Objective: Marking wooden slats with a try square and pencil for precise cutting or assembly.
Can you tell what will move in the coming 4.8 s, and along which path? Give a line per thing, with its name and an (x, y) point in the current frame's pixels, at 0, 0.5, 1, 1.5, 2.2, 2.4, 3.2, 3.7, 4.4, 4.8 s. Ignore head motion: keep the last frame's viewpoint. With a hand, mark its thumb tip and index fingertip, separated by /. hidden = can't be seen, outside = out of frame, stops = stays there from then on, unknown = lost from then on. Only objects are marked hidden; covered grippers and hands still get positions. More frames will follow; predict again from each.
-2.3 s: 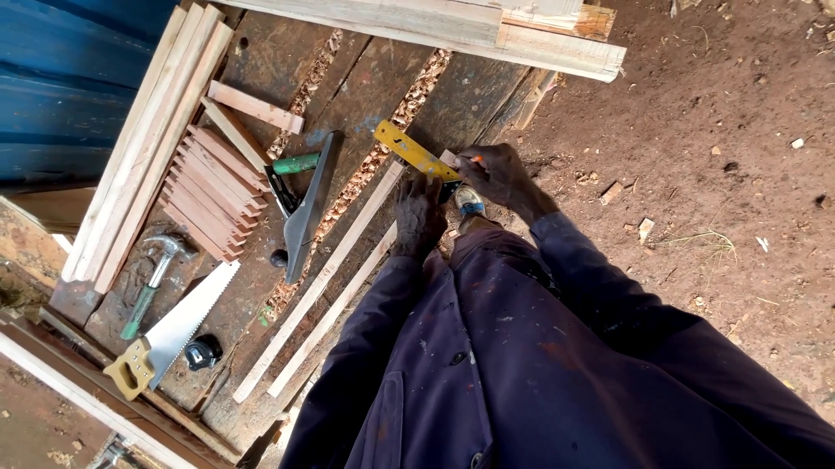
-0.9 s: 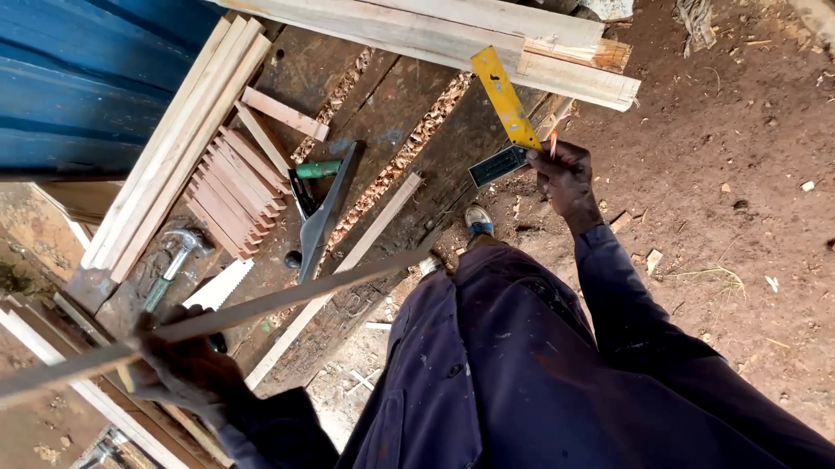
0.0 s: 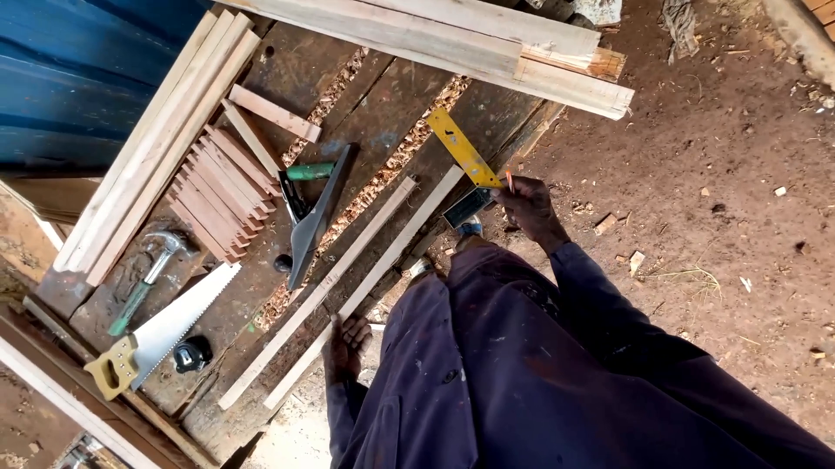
yellow try square with black handle: (470, 162) (475, 159) (496, 161) (480, 162) (485, 164) (458, 169) (438, 168) stops
orange pencil: (510, 181) (515, 179) (536, 186) (519, 186) (522, 188) (498, 189) (475, 188) (505, 179) (488, 180) (520, 169)
left hand: (333, 314)/(353, 320) (400, 276)/(373, 264) (402, 267)/(397, 255) (396, 265)/(395, 248) (391, 261)/(385, 244) (417, 238)/(408, 219) (462, 218)/(451, 190) stops
right hand: (490, 191)/(489, 190) (494, 187)/(494, 189) (516, 192)/(516, 194) (503, 196)/(504, 197) (506, 198)/(507, 199) (487, 201)/(487, 205) (461, 199)/(462, 203) (492, 184)/(488, 196) (476, 175)/(470, 169) (504, 174)/(505, 186)

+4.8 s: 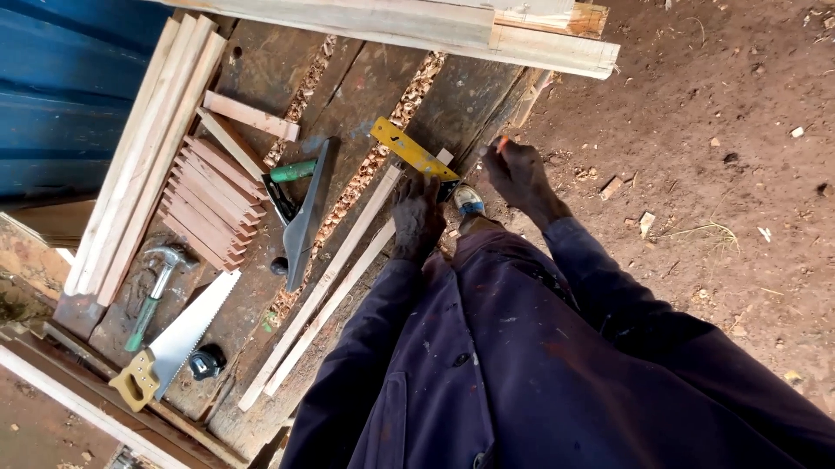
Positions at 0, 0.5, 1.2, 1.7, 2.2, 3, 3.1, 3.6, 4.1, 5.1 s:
yellow try square with black handle: (417, 154) (444, 143) (433, 169) (427, 160) (427, 160) (425, 162) (426, 162) (424, 161) (422, 161) (465, 134)
orange pencil: (501, 146) (490, 156) (477, 179) (471, 177) (471, 177) (472, 178) (484, 168) (490, 160) (488, 157) (512, 152)
left hand: (445, 207)/(438, 177) (418, 212)/(406, 196) (428, 216)/(409, 214) (459, 213)/(446, 184) (456, 214)/(445, 184) (454, 212)/(444, 184) (454, 213)/(443, 185) (454, 210)/(443, 184) (452, 212)/(443, 185) (415, 223)/(402, 226)
right hand: (486, 153)/(488, 165) (470, 175)/(482, 183) (462, 190)/(462, 190) (455, 189)/(455, 186) (455, 189)/(456, 186) (456, 186)/(457, 183) (465, 177)/(468, 180) (473, 160)/(464, 158) (480, 158)/(478, 168) (491, 163)/(493, 165)

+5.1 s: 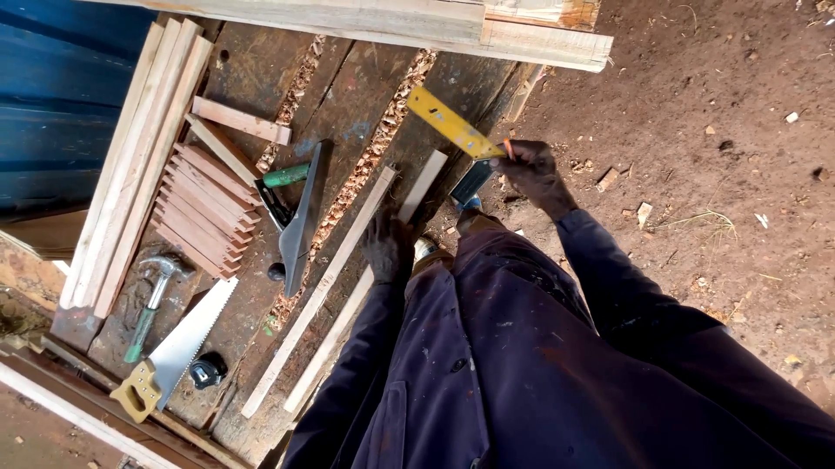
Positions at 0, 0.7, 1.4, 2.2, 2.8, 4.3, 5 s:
yellow try square with black handle: (461, 133) (415, 158) (415, 159) (415, 159) (406, 157) (407, 159) (420, 150)
orange pencil: (509, 150) (462, 171) (461, 172) (461, 171) (501, 144) (467, 164) (462, 152)
long thin wooden slat: (365, 280) (373, 273) (378, 271) (375, 274) (358, 279) (349, 275) (344, 306)
left hand: (412, 224)/(399, 227) (453, 207)/(435, 181) (451, 207)/(434, 182) (450, 206)/(434, 180) (444, 205)/(427, 178) (441, 203)/(425, 177) (383, 276)/(364, 259)
right hand: (487, 162)/(490, 163) (445, 183)/(447, 183) (444, 181)/(444, 178) (443, 181)/(444, 180) (507, 122)/(479, 145) (460, 162)/(455, 163) (450, 171)/(453, 168)

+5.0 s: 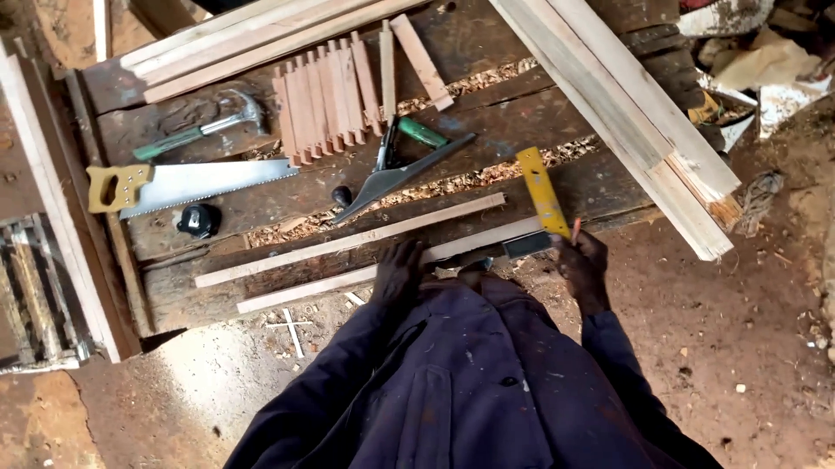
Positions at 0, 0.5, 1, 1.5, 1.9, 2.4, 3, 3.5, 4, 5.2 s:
yellow try square with black handle: (544, 202) (549, 187) (537, 177) (503, 182) (493, 191) (531, 190) (512, 191) (488, 198) (513, 227) (495, 189)
orange pencil: (575, 231) (577, 227) (555, 231) (519, 232) (507, 244) (548, 238) (528, 236) (504, 244) (526, 273) (523, 225)
long thin wooden slat: (389, 267) (372, 267) (216, 241) (118, 221) (91, 213) (35, 232) (36, 223) outside hidden hidden
long thin wooden slat: (352, 240) (352, 240) (352, 240) (352, 240) (352, 240) (352, 240) (352, 240) (340, 244) (341, 246) (374, 247)
left hand: (428, 268)/(426, 243) (373, 270)/(371, 258) (236, 261)/(234, 264) (136, 222)/(133, 222) (97, 217)/(114, 219) (45, 226)/(53, 230) (69, 234)/(48, 235) (293, 241)/(289, 235) (345, 255)/(339, 241) (486, 249)/(498, 216)
right hand: (554, 237)/(556, 236) (549, 227)/(554, 240) (533, 217)/(536, 230) (497, 223)/(503, 225) (485, 226)/(490, 240) (529, 216)/(535, 229) (510, 221)/(515, 236) (480, 238)/(483, 243) (503, 263)/(506, 259) (499, 226)/(499, 234)

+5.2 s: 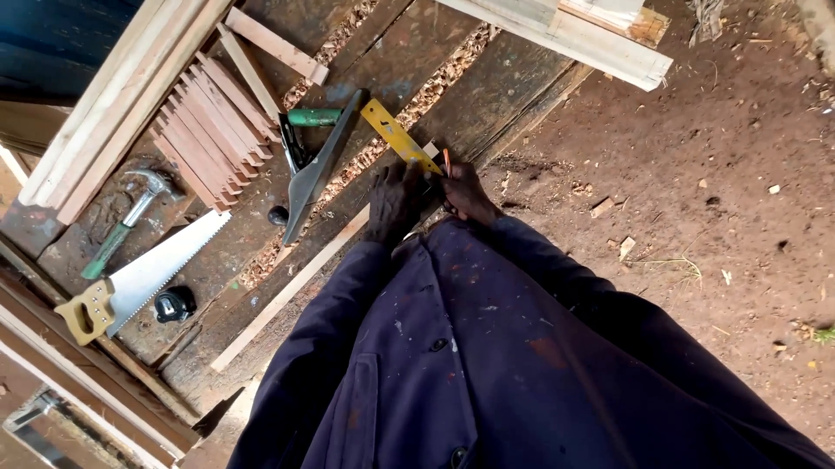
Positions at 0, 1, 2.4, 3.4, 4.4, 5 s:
yellow try square with black handle: (403, 141) (408, 145) (408, 146) (404, 147) (403, 147) (456, 127)
orange pencil: (447, 162) (450, 167) (450, 167) (473, 157) (467, 146) (495, 151)
left hand: (428, 202)/(420, 165) (431, 202)/(424, 175) (430, 202)/(424, 172) (431, 203)/(422, 173) (430, 201)/(421, 172) (393, 204)/(384, 192)
right hand: (426, 174)/(430, 181) (428, 182)/(438, 190) (429, 181)/(437, 188) (474, 136)/(456, 157) (450, 152)/(455, 166) (474, 172)/(475, 174)

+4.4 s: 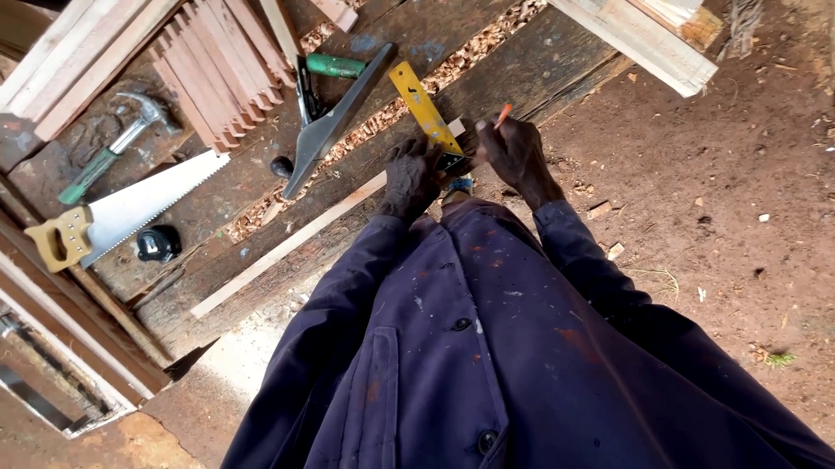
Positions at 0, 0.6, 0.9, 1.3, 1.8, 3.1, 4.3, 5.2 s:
yellow try square with black handle: (428, 115) (493, 101) (473, 122) (434, 128) (437, 125) (438, 124) (439, 125) (435, 130)
orange pencil: (498, 124) (529, 134) (515, 151) (471, 156) (477, 154) (478, 153) (498, 154) (474, 156)
long thin wooden slat: (327, 218) (332, 216) (341, 229) (349, 228) (349, 226) (350, 226) (343, 228) (324, 243)
left hand: (447, 176)/(442, 145) (408, 173)/(401, 159) (419, 186)/(407, 177) (465, 195)/(447, 156) (455, 195)/(454, 157) (452, 192)/(453, 158) (453, 191)/(452, 157) (449, 197)/(449, 164)
right hand: (479, 127)/(481, 143) (503, 153)/(502, 154) (500, 169)/(499, 169) (460, 167)/(463, 175) (463, 166)/(462, 169) (466, 164)/(462, 165) (484, 144)/(476, 139) (462, 166)/(462, 170)

